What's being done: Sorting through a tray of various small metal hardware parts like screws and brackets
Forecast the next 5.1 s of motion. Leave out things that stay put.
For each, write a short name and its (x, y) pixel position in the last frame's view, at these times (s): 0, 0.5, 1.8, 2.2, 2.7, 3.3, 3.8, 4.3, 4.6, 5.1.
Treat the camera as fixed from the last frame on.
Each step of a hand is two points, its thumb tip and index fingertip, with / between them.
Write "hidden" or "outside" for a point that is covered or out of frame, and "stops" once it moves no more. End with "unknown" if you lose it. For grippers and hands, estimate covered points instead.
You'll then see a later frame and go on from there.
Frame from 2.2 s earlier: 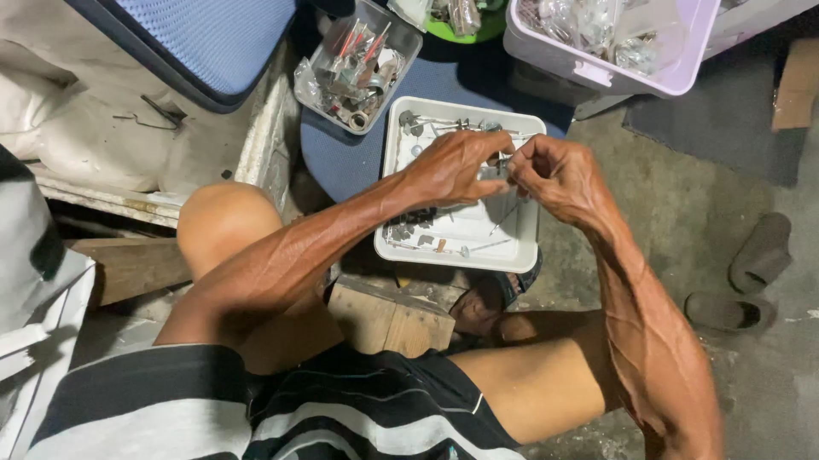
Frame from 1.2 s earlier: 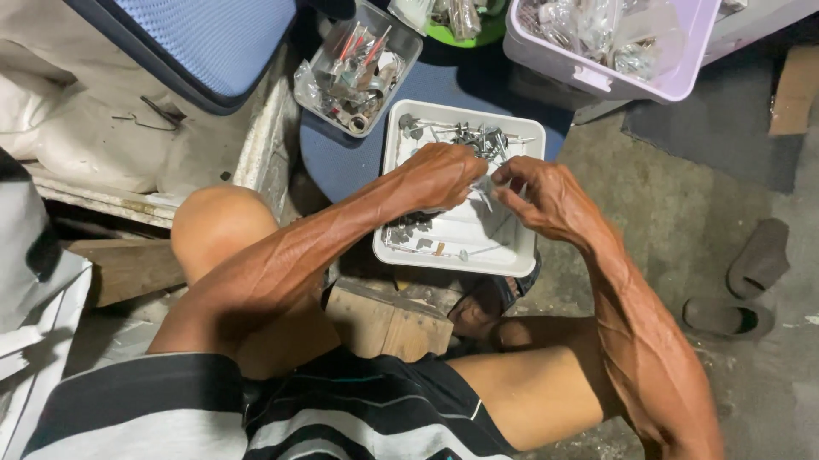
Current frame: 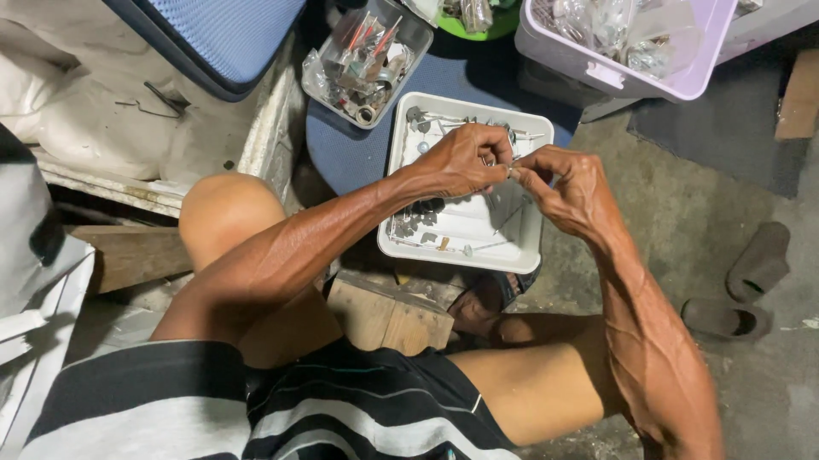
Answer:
left hand: (504, 166)/(511, 160) (524, 156)/(508, 143) (448, 179)/(449, 183) (437, 184)/(440, 178) (440, 172)/(444, 166) (452, 166)/(450, 171) (488, 165)/(490, 163) (474, 176)/(468, 167) (456, 159)/(444, 154) (508, 146)/(510, 149)
right hand: (516, 169)/(512, 171) (512, 162)/(517, 163) (496, 180)/(497, 165) (453, 198)/(463, 177) (474, 191)/(468, 169) (484, 179)/(486, 165) (501, 167)/(500, 155) (515, 192)/(517, 181) (501, 186)/(503, 174) (521, 165)/(517, 162)

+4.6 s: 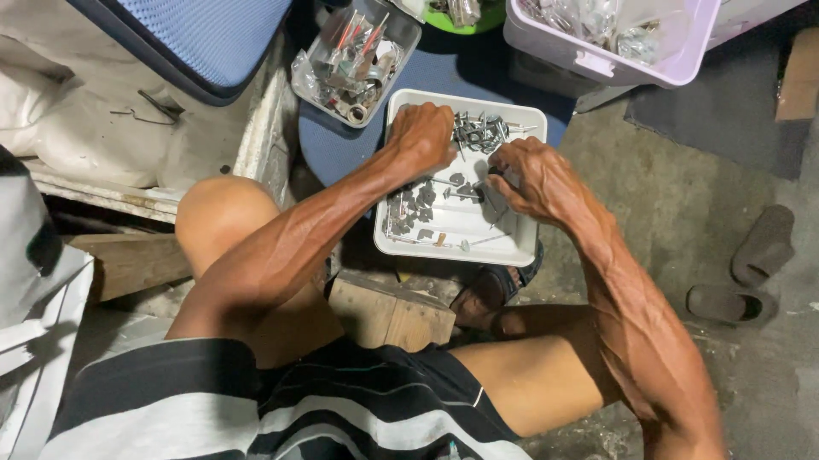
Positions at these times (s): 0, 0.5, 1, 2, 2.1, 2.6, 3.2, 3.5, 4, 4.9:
silver screw with washer: hidden hidden hidden hidden hidden (508, 166) (514, 150) (505, 146) (496, 155) hidden
left hand: (449, 154)/(437, 149) (497, 138)/(500, 141) (491, 154)/(502, 148) (449, 130)/(442, 131) (453, 134)/(445, 132) (481, 146)/(500, 127) (488, 154)/(479, 156) (482, 148)/(476, 148) (482, 159)/(486, 154) (475, 141)/(491, 133)
right hand: (494, 179)/(496, 167) (512, 157)/(508, 154) (507, 162)/(507, 165) (499, 164)/(508, 153) (495, 165)/(506, 149) (513, 171)/(508, 162) (514, 162)/(515, 146) (510, 152)/(510, 138) (508, 165)/(510, 148) (497, 164)/(498, 159)

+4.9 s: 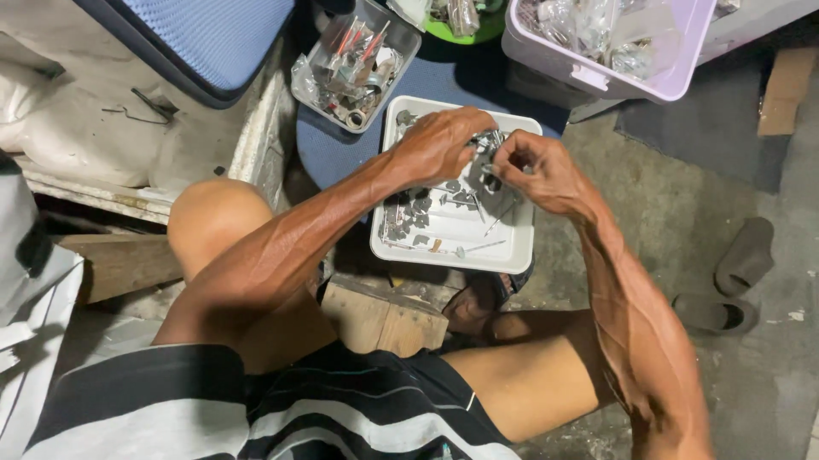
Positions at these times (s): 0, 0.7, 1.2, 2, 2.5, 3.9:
left hand: (474, 148)/(489, 141) (481, 167)/(473, 173) (492, 175)/(498, 159) (455, 151)/(450, 154) (497, 135)/(496, 147) (506, 138)/(510, 131)
right hand: (495, 171)/(496, 166) (490, 173)/(492, 160) (499, 172)/(502, 160) (469, 166)/(474, 161) (517, 145)/(516, 148) (506, 147)/(516, 137)

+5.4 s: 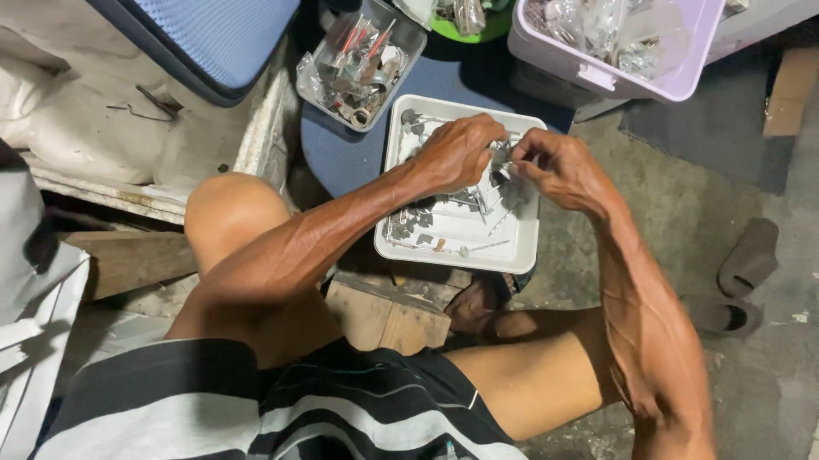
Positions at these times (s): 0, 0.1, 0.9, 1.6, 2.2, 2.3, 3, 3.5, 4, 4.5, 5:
left hand: (488, 151)/(501, 153) (492, 157)/(511, 157) (499, 175)/(494, 172) (514, 176)/(514, 151) (456, 150)/(450, 139) (453, 148)/(454, 137) (455, 142)/(460, 136) (485, 162)/(470, 164) (462, 145)/(452, 153) (487, 141)/(475, 143) (504, 163)/(511, 153)
right hand: (518, 167)/(513, 158) (526, 173)/(518, 165) (522, 180)/(520, 164) (511, 170)/(514, 161) (517, 181)/(516, 172) (519, 178)/(520, 169) (509, 174)/(510, 169) (503, 167)/(491, 132) (483, 193)/(470, 183) (503, 162)/(504, 148) (516, 160)/(518, 157)

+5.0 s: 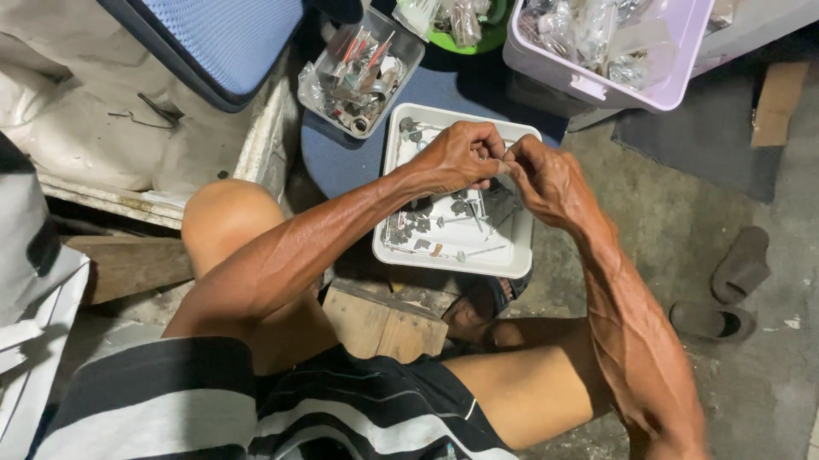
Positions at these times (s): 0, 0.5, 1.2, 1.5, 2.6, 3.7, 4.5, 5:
left hand: (500, 169)/(506, 160) (497, 168)/(487, 156) (468, 135)/(454, 145) (473, 146)/(480, 138) (493, 175)/(495, 164) (498, 158)/(501, 148) (493, 155)/(497, 156) (485, 145)/(482, 144)
right hand: (512, 167)/(513, 164) (495, 179)/(500, 165) (493, 175)/(499, 159) (489, 170)/(502, 162) (510, 173)/(512, 180) (511, 176)/(515, 170) (512, 168)/(514, 158) (510, 181)/(515, 171)

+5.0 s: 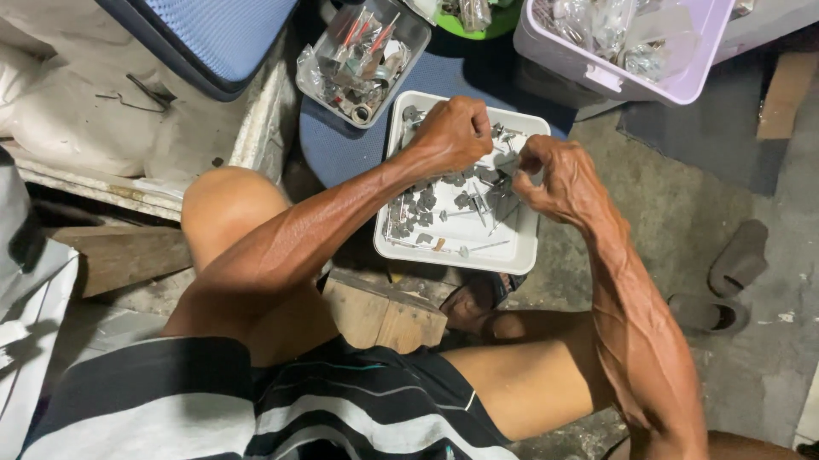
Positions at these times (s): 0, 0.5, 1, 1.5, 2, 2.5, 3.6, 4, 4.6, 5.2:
left hand: (491, 137)/(487, 136) (485, 141)/(477, 148) (504, 144)/(511, 138) (516, 145)/(510, 137) (506, 144)/(508, 140) (492, 141)/(480, 147) (501, 143)/(503, 146) (511, 158)/(503, 146) (461, 135)/(452, 130) (495, 137)/(488, 145)
right hand: (515, 175)/(521, 166) (518, 168)/(524, 143) (529, 157)/(524, 151) (540, 151)/(537, 153) (511, 161)/(517, 135) (512, 148)/(518, 136) (518, 152)/(517, 150) (521, 155)/(533, 152) (517, 175)/(517, 172) (506, 163)/(509, 149)

